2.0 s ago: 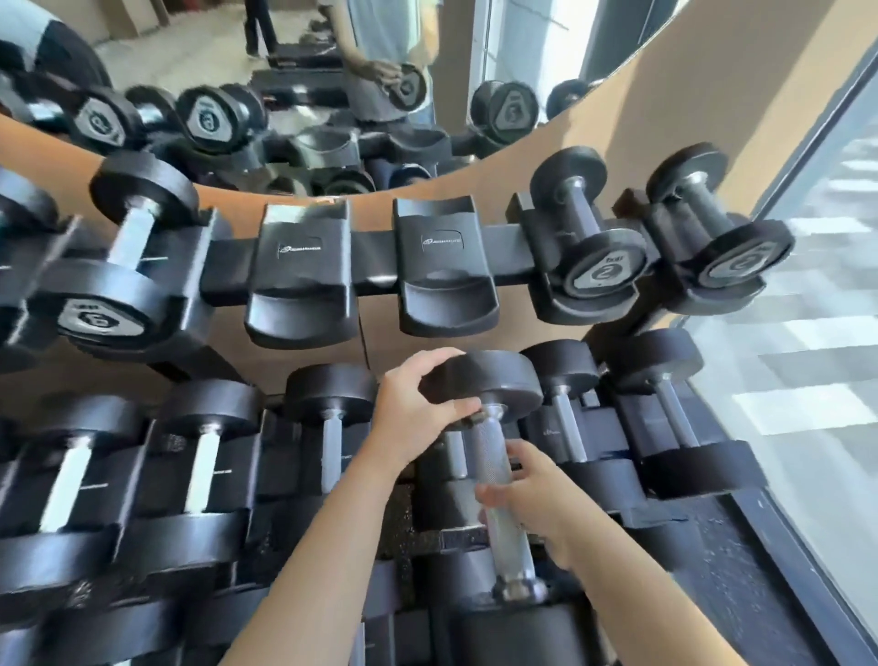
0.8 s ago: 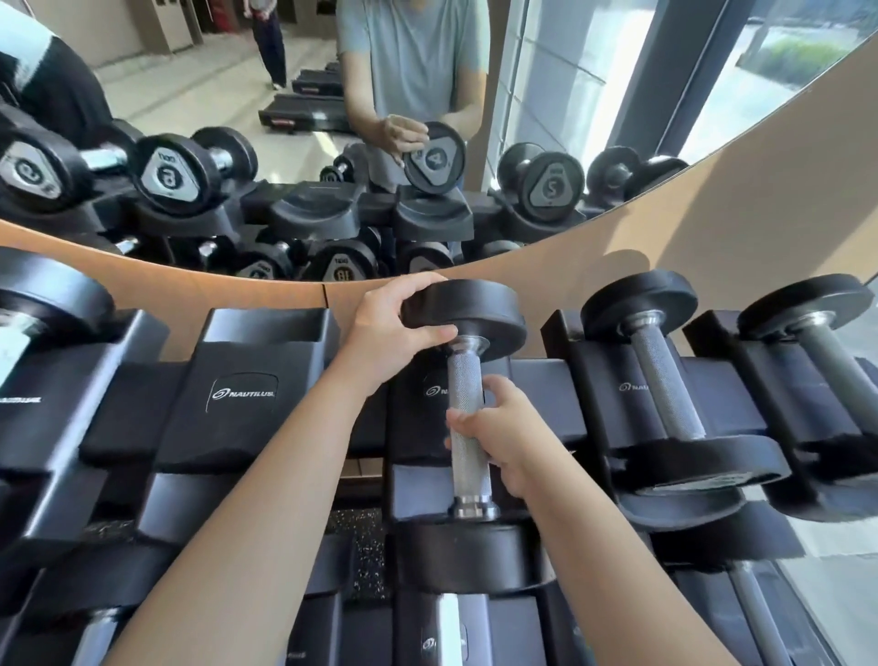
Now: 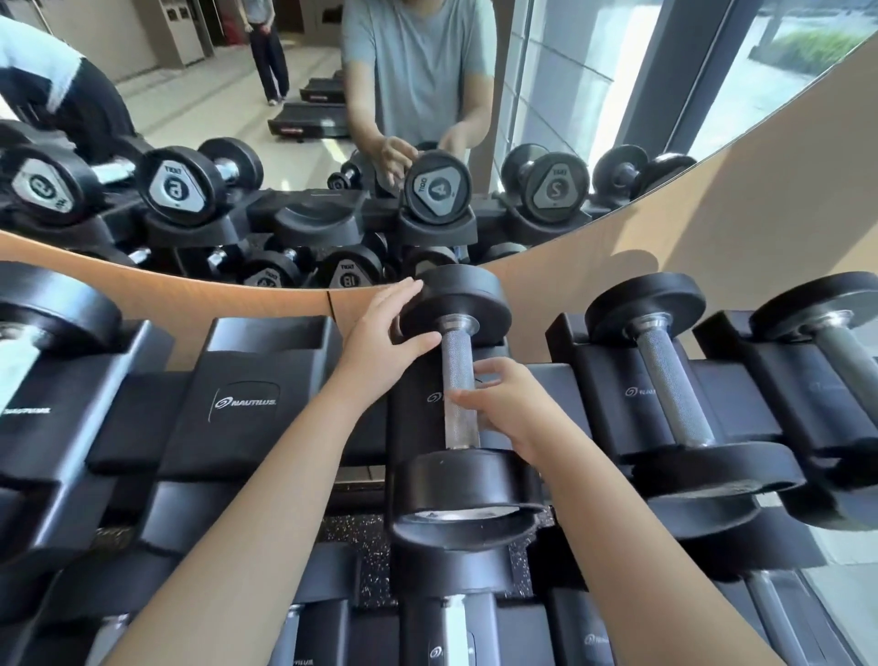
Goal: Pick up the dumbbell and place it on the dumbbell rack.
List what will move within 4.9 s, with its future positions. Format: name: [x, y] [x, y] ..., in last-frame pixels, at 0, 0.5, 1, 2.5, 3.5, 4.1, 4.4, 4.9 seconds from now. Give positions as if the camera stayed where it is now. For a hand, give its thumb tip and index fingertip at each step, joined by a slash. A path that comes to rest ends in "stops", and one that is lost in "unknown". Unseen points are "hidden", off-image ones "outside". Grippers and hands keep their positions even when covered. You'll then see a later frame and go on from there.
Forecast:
black dumbbell with chrome handle: [460, 389] [458, 412] [461, 411] [460, 414] outside stops
left hand: [435, 334]/[423, 281] [427, 512]/[422, 450] [434, 498]/[431, 448] [455, 506]/[443, 446] outside unknown
right hand: [448, 395]/[456, 375] [485, 500]/[485, 440] [502, 495]/[501, 440] [499, 507]/[505, 459] outside unknown

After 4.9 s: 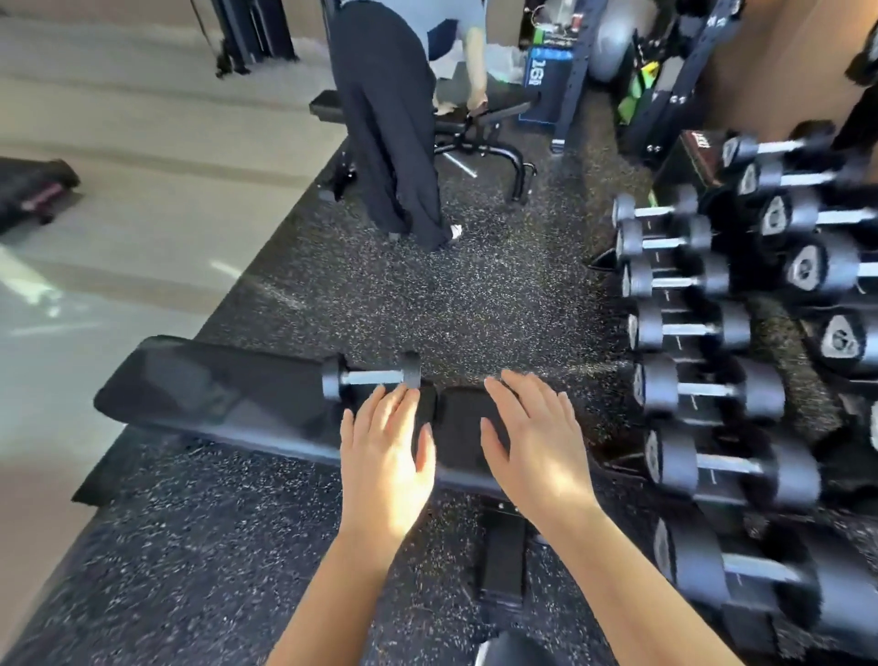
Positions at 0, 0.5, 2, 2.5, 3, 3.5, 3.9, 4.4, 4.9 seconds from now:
black dumbbell with chrome handle: [373, 376] [373, 376] [370, 380] [385, 351] [454, 323] [631, 443] outside outside outside
left hand: [423, 432]/[412, 396] [340, 349]/[329, 329] [341, 373]/[330, 360] [361, 310]/[351, 291] [441, 262]/[443, 230] [669, 356]/[694, 319] outside outside outside
right hand: [487, 418]/[489, 380] [383, 328]/[380, 303] [364, 386]/[361, 379] [367, 347]/[376, 338] [433, 306]/[453, 298] [616, 402]/[645, 398] outside outside outside

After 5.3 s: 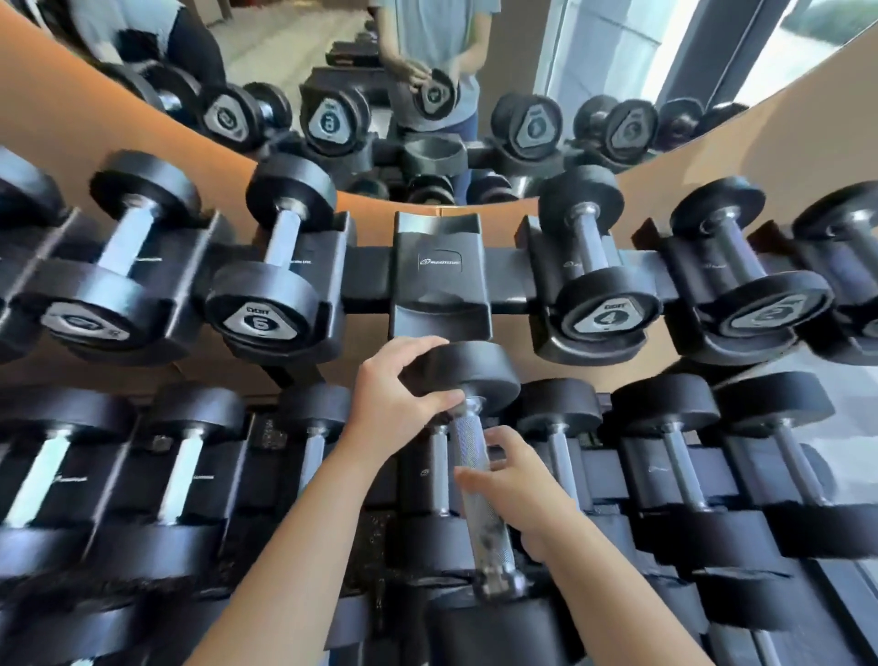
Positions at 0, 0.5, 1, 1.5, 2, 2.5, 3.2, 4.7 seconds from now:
black dumbbell with chrome handle: [481, 494] [460, 346] [453, 270] [443, 255] [442, 247] [441, 236] [438, 241] [436, 241]
left hand: [459, 395]/[451, 344] [443, 262]/[435, 218] [444, 203]/[441, 162] [436, 197]/[433, 160] [429, 219]/[426, 177] [427, 284]/[426, 261] [412, 307]/[411, 275] [406, 306]/[407, 274]
right hand: [450, 466]/[464, 439] [438, 325]/[451, 305] [439, 258]/[448, 243] [432, 242]/[443, 234] [434, 250]/[444, 232] [452, 277]/[453, 269] [452, 304]/[458, 267] [444, 303]/[444, 264]

